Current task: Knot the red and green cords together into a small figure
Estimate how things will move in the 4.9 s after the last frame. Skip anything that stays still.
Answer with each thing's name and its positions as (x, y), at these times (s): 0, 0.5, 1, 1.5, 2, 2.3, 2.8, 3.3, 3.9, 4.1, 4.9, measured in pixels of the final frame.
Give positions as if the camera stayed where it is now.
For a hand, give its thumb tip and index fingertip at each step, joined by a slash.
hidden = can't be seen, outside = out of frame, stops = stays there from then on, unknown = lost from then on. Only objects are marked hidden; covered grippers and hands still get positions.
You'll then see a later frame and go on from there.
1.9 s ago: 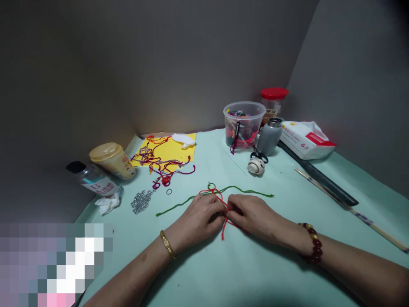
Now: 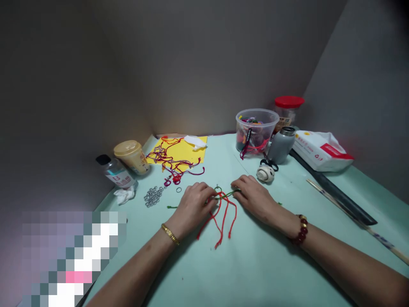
left hand: (215, 198)/(214, 198) (205, 197)/(201, 201) (208, 196)/(207, 199) (207, 197)/(208, 199) (211, 197)/(211, 198) (216, 206)/(214, 209) (225, 204)/(227, 203) (214, 197)/(214, 198) (209, 216)/(206, 220) (209, 234)/(208, 234) (203, 229)/(204, 231)
right hand: (235, 192)/(231, 192) (236, 190)/(235, 194) (234, 191)/(234, 194) (233, 190)/(233, 195) (230, 191)/(231, 195) (233, 208)/(232, 212) (234, 208)/(236, 212) (233, 195)/(232, 196) (227, 216)/(227, 219) (222, 233)/(218, 237) (229, 233)/(227, 236)

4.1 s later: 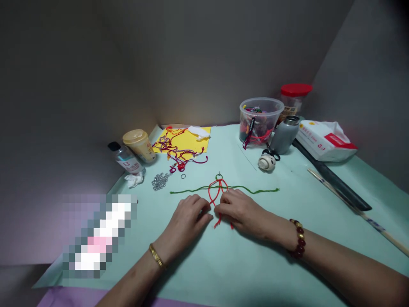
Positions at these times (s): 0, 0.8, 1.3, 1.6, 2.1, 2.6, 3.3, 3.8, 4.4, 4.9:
red cords: (219, 195) (219, 195) (219, 194) (217, 197) (215, 201) (214, 200) (216, 202) stops
left hand: (210, 214)/(209, 215) (204, 210)/(205, 212) (223, 216)/(221, 220) (210, 220)/(207, 222) (161, 179)/(163, 180) (165, 180)/(165, 183) (167, 199)/(170, 195) (86, 280)/(77, 269) (123, 238)/(105, 217) (122, 233)/(105, 215)
right hand: (221, 213)/(218, 217) (228, 214)/(226, 216) (234, 211)/(234, 215) (226, 218)/(223, 223) (224, 216)/(226, 223) (226, 206)/(228, 212) (225, 211)/(226, 214) (226, 216)/(228, 213) (225, 215)/(229, 216) (225, 215)/(228, 217)

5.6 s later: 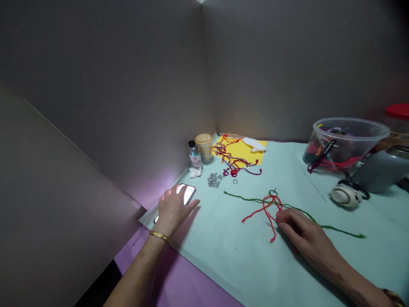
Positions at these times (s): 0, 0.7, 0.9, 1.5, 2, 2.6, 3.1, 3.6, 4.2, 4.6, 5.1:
red cords: (269, 211) (272, 207) (271, 206) (275, 204) (277, 205) (280, 203) stops
small silver metal ring: hidden hidden hidden (268, 197) (270, 200) (275, 202) (276, 205) (277, 207) (280, 208) hidden hidden
left hand: (197, 199)/(190, 188) (217, 183)/(217, 185) (219, 183)/(217, 185) (272, 201)/(267, 198) (274, 200)/(270, 204) (277, 203)/(275, 203) (279, 205)/(273, 207) (280, 206)/(273, 207) (282, 210)/(278, 209) (285, 212)/(277, 209) (285, 214)/(274, 213)
right hand: (280, 221)/(278, 226) (281, 216)/(282, 218) (281, 214)/(278, 211) (282, 210)/(282, 211) (287, 210)/(286, 213) (289, 211)/(289, 215) (286, 214)/(287, 218) (286, 216)/(288, 221) (287, 215)/(286, 219) (287, 214)/(284, 218) (288, 214)/(283, 216)

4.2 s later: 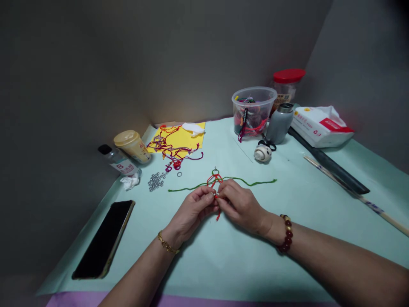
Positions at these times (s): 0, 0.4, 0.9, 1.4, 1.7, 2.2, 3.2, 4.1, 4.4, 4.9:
left hand: (216, 196)/(215, 195) (218, 197)/(214, 196) (218, 199)/(212, 201) (218, 197)/(214, 204) (220, 200)/(215, 207) (213, 196)/(209, 198) (216, 209)/(219, 216) (214, 193)/(214, 195) (216, 195)/(216, 198) (216, 197)/(216, 196)
right hand: (222, 199)/(221, 204) (221, 198)/(220, 203) (221, 198)/(218, 202) (221, 202)/(213, 199) (222, 203)/(215, 202) (226, 198)/(220, 200) (222, 196)/(219, 193) (223, 198)/(218, 199) (222, 197)/(218, 199) (222, 198)/(213, 193)

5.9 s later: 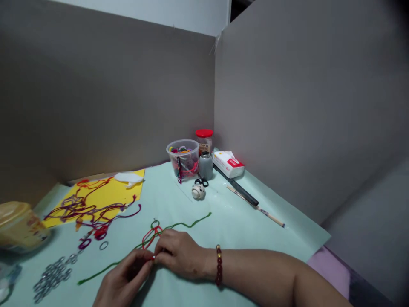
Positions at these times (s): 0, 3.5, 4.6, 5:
red cords: (152, 239) (159, 303) stops
clear plastic jar with colorful label: (204, 145) (213, 119) (149, 253) (148, 259)
red jar lid: (204, 132) (224, 91) (182, 210) (173, 224)
left hand: (154, 264)/(151, 260) (140, 271)/(147, 257) outside/(121, 251) (80, 305)/(129, 254)
right hand: (153, 259)/(154, 260) (215, 106)/(231, 85) (159, 209)/(163, 168) (144, 232)/(145, 194)

